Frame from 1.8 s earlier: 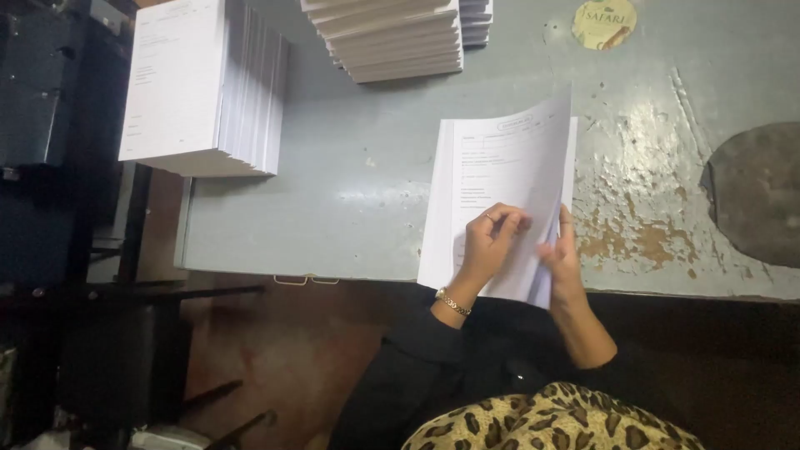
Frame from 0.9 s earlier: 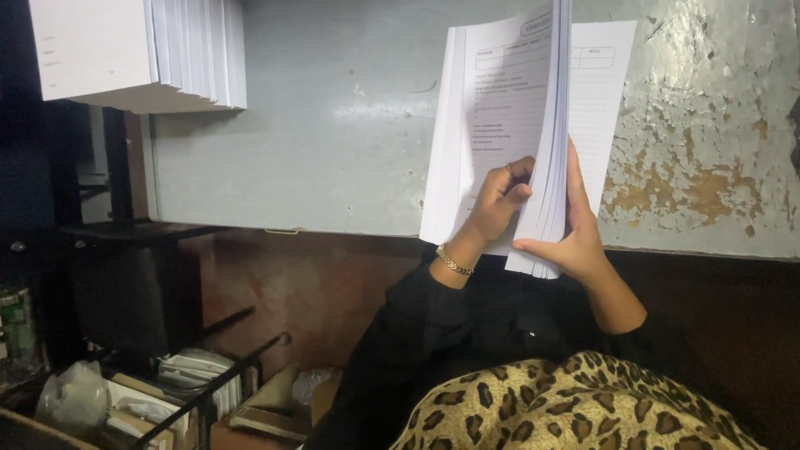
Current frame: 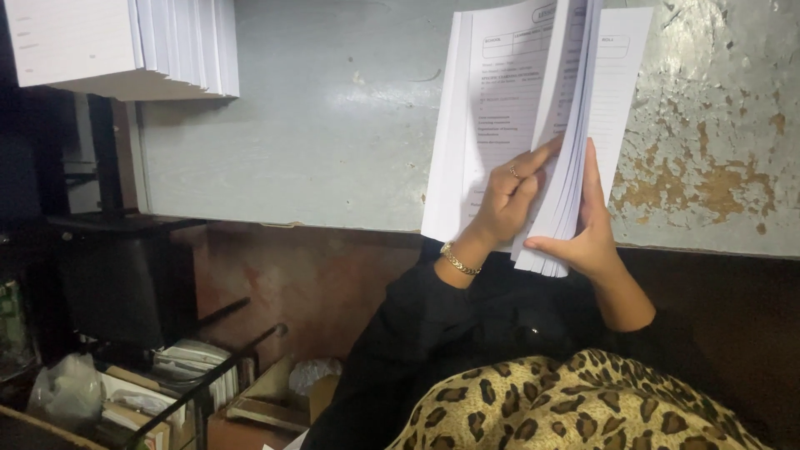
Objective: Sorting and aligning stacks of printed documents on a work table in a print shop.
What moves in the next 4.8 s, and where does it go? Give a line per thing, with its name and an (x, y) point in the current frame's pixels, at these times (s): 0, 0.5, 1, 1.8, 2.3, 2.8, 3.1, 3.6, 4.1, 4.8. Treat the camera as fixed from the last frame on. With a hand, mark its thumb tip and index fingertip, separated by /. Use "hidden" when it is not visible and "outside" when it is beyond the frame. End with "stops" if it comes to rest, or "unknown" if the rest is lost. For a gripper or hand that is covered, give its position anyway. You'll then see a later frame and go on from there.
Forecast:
left hand: (536, 173)/(562, 137) (553, 191)/(567, 135) (553, 193)/(568, 132) (554, 190)/(565, 135) (554, 192)/(566, 131) (532, 168)/(549, 122) (555, 187)/(567, 135) (536, 170)/(545, 118) (559, 187)/(570, 138) (557, 188)/(565, 133)

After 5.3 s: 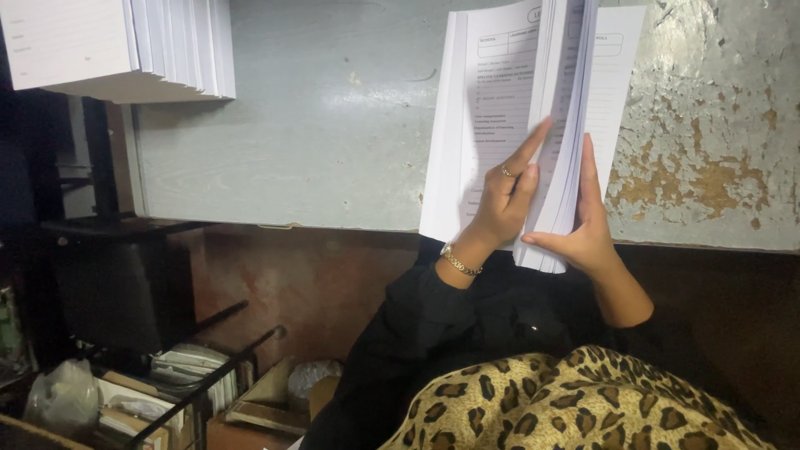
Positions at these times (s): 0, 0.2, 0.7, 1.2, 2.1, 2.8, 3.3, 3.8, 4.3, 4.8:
left hand: (534, 169)/(547, 124) (545, 181)/(555, 126) (534, 170)/(546, 124) (550, 176)/(556, 124) (539, 167)/(555, 121) (537, 170)/(554, 134) (541, 168)/(550, 120) (551, 169)/(556, 119) (554, 174)/(558, 122) (559, 180)/(561, 125)

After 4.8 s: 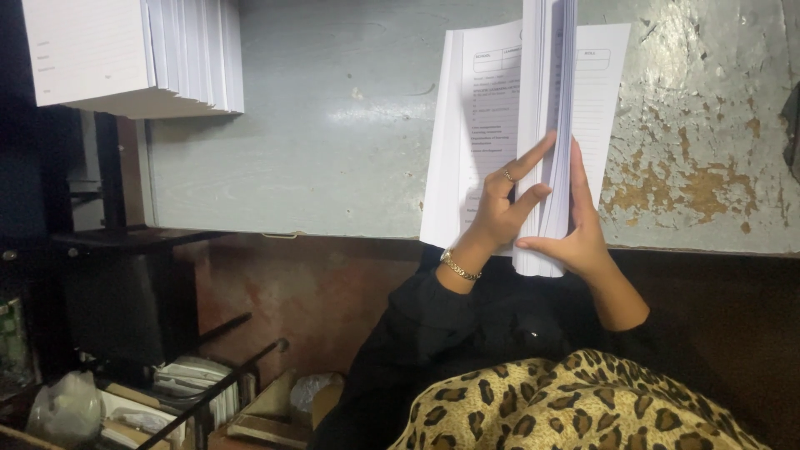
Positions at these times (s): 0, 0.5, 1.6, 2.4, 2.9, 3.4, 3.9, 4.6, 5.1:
left hand: (551, 185)/(552, 134) (543, 178)/(546, 131) (520, 181)/(537, 148) (537, 179)/(534, 135) (531, 176)/(541, 139) (545, 182)/(541, 138) (544, 180)/(541, 135) (544, 180)/(539, 135) (529, 177)/(539, 137)

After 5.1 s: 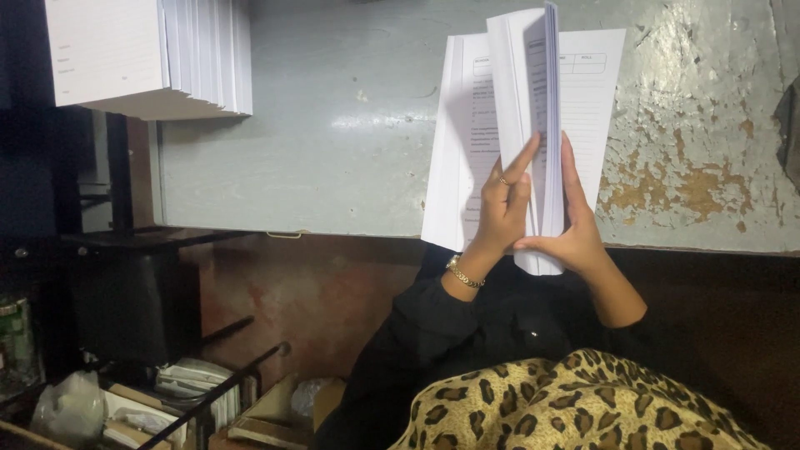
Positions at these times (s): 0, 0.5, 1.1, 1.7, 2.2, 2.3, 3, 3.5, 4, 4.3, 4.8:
left hand: (526, 175)/(536, 136) (544, 181)/(539, 138) (532, 173)/(537, 135) (543, 176)/(538, 134) (542, 177)/(542, 140) (542, 180)/(541, 139) (534, 176)/(523, 132) (548, 178)/(544, 139) stops

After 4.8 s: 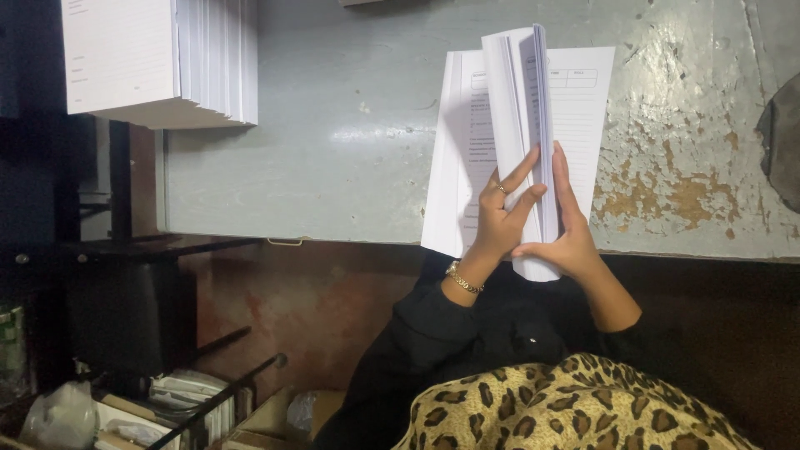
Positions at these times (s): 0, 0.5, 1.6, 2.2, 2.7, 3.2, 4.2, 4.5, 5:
thin stack of white printed forms: (525, 151) (524, 153) (526, 153) (528, 153) (529, 154) (540, 165) (459, 240) (412, 269) (306, 192)
left hand: (542, 186)/(536, 148) (532, 183)/(538, 152) (541, 184)/(535, 147) (549, 188)/(538, 148) (550, 185)/(540, 145) (535, 185)/(516, 137) (381, 303)/(426, 276) (363, 294)/(354, 275) (274, 264)/(263, 256)
right hand: (502, 256)/(558, 149) (503, 257)/(557, 151) (505, 257)/(559, 150) (504, 256)/(560, 148) (507, 255)/(562, 149) (533, 218)/(584, 148) (468, 287)/(469, 256) (493, 264)/(485, 261) (406, 201)/(410, 166)

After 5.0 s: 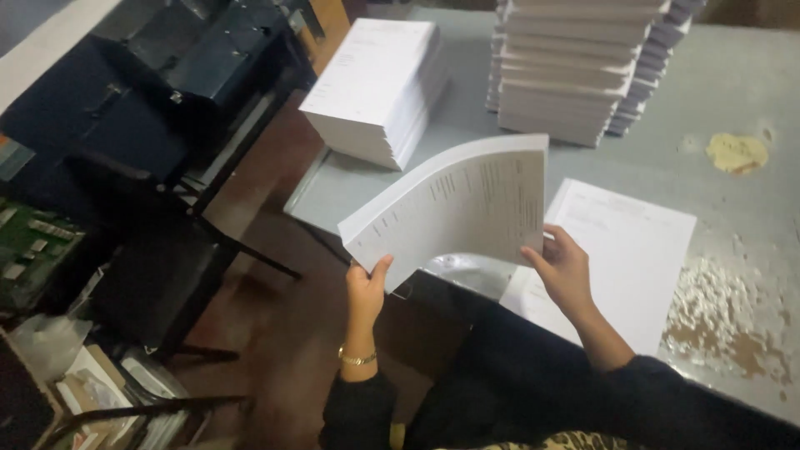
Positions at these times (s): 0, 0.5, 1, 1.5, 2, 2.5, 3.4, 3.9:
thin stack of white printed forms: (448, 212) (452, 224) (431, 214) (437, 216) (437, 224) stops
thin stack of white printed forms: (606, 269) (606, 269) (606, 269) (606, 269) (592, 312) (602, 350) (639, 289) (640, 296)
left hand: (390, 256)/(380, 249) (385, 241)/(383, 236) (393, 251)/(382, 248) (404, 267)/(413, 298) (521, 339)/(509, 320) (509, 337)/(496, 305) (537, 268)/(522, 236) (545, 249)/(546, 246)
right hand: (518, 249)/(530, 226) (513, 223)/(517, 218) (500, 251)/(518, 211) (638, 369)/(619, 376) (542, 425)/(535, 402) (648, 390)/(648, 381) (674, 328)/(709, 318) (683, 319)/(713, 312)

